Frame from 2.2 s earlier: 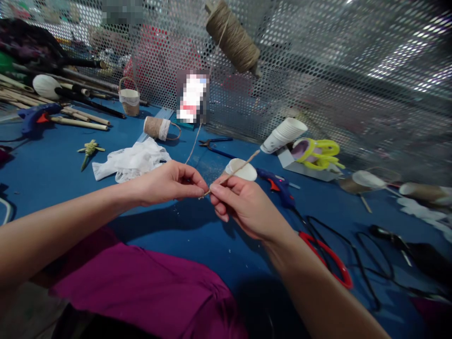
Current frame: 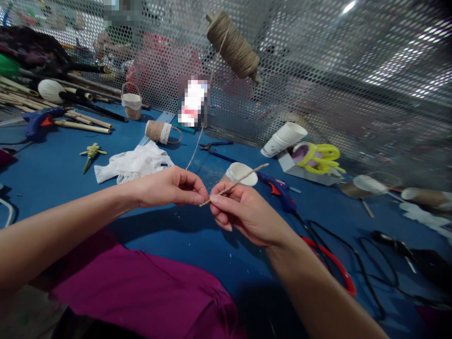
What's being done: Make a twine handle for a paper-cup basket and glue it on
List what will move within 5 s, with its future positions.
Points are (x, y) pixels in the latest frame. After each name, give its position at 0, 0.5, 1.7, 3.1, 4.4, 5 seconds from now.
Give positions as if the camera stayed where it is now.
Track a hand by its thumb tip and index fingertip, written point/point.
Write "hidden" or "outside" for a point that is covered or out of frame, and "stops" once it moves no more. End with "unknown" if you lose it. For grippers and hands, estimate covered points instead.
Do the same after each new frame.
twine-wrapped wire handle: (234, 184) (229, 182) (228, 181) (218, 181) (209, 184) (193, 154)
left hand: (206, 202)/(206, 203) (207, 206)/(201, 207) (208, 207)/(201, 208) (210, 202)/(219, 210) (201, 169)/(200, 170) (196, 113)/(196, 115)
right hand: (208, 197)/(213, 198) (206, 198)/(210, 200) (206, 196)/(209, 198) (212, 191)/(219, 201) (205, 193)/(206, 202) (201, 192)/(197, 189)

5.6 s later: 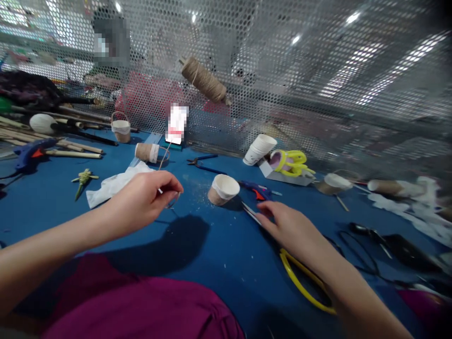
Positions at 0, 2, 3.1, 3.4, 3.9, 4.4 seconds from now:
twine-wrapped wire handle: (164, 193) (165, 205) (176, 198) (180, 199) (187, 200) (187, 201)
red and yellow scissors: (284, 247) (257, 250) (233, 243) (231, 243) (229, 248) (228, 248)
left hand: (175, 192)/(180, 196) (194, 189)/(193, 193) (196, 187)/(196, 186) (197, 188)/(196, 187) (197, 190)/(197, 189) (198, 193)/(195, 192)
right hand: (257, 214)/(254, 210) (253, 242)/(226, 252) (254, 240)/(213, 251) (244, 236)/(210, 250) (247, 240)/(210, 259) (246, 245)/(211, 261)

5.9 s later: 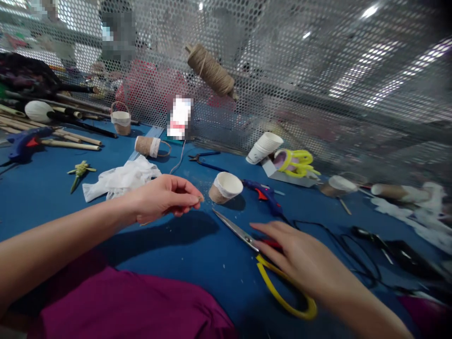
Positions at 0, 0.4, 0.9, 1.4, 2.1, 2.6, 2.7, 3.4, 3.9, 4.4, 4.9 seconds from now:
twine-wrapped wire handle: (180, 203) (184, 210) (186, 213) (187, 217) (182, 212) (179, 207) (179, 207) (178, 206) stops
blue hot glue gun: (265, 193) (265, 193) (265, 193) (265, 193) (265, 193) (277, 179) (294, 177) (265, 229) (258, 232) stops
left hand: (201, 201)/(200, 203) (206, 223)/(203, 226) (203, 223)/(200, 226) (203, 224)/(200, 227) (203, 220)/(198, 222) (199, 210)/(195, 213) (199, 208)/(194, 210) (197, 201)/(196, 201) stops
right hand: (254, 241)/(245, 227) (206, 220)/(200, 220) (206, 220)/(204, 227) (202, 218)/(204, 226) (277, 185)/(275, 187) (272, 190)/(273, 186) (278, 190)/(278, 190) (252, 244)/(229, 237) (241, 243)/(225, 240) (249, 245)/(225, 239) (248, 245)/(225, 240)

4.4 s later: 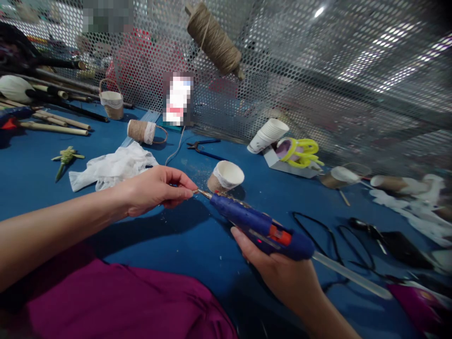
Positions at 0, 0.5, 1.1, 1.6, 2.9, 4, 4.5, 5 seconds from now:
twine-wrapped wire handle: (173, 196) (173, 195) (176, 193) (175, 193) (162, 205) (174, 191) stops
blue hot glue gun: (261, 226) (262, 227) (262, 230) (263, 230) (275, 221) (317, 185) (267, 176) (274, 184)
left hand: (194, 195)/(195, 193) (194, 193)/(195, 192) (196, 195)/(195, 195) (195, 194)/(194, 194) (196, 194)/(194, 191) (192, 177)/(190, 175) (192, 178)/(190, 175) (196, 184)/(193, 181)
right hand: (249, 238)/(223, 231) (248, 238)/(223, 232) (246, 237)/(232, 232) (239, 226)/(235, 234) (239, 225)/(237, 224) (294, 191)/(288, 190) (266, 178)/(265, 181) (219, 185)/(210, 173)

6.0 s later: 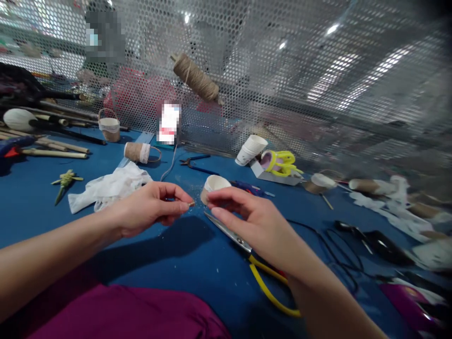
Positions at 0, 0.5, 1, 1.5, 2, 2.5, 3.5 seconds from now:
twine-wrapped paper cup with lace trim: (215, 187) (215, 187) (215, 187) (215, 187) (215, 187) (213, 189) (203, 177)
right hand: (213, 209)/(206, 199) (198, 212)/(190, 204) (198, 212)/(190, 206) (207, 203)/(206, 209) (242, 239)/(237, 239) (213, 194)/(220, 167) (197, 209)/(188, 203)

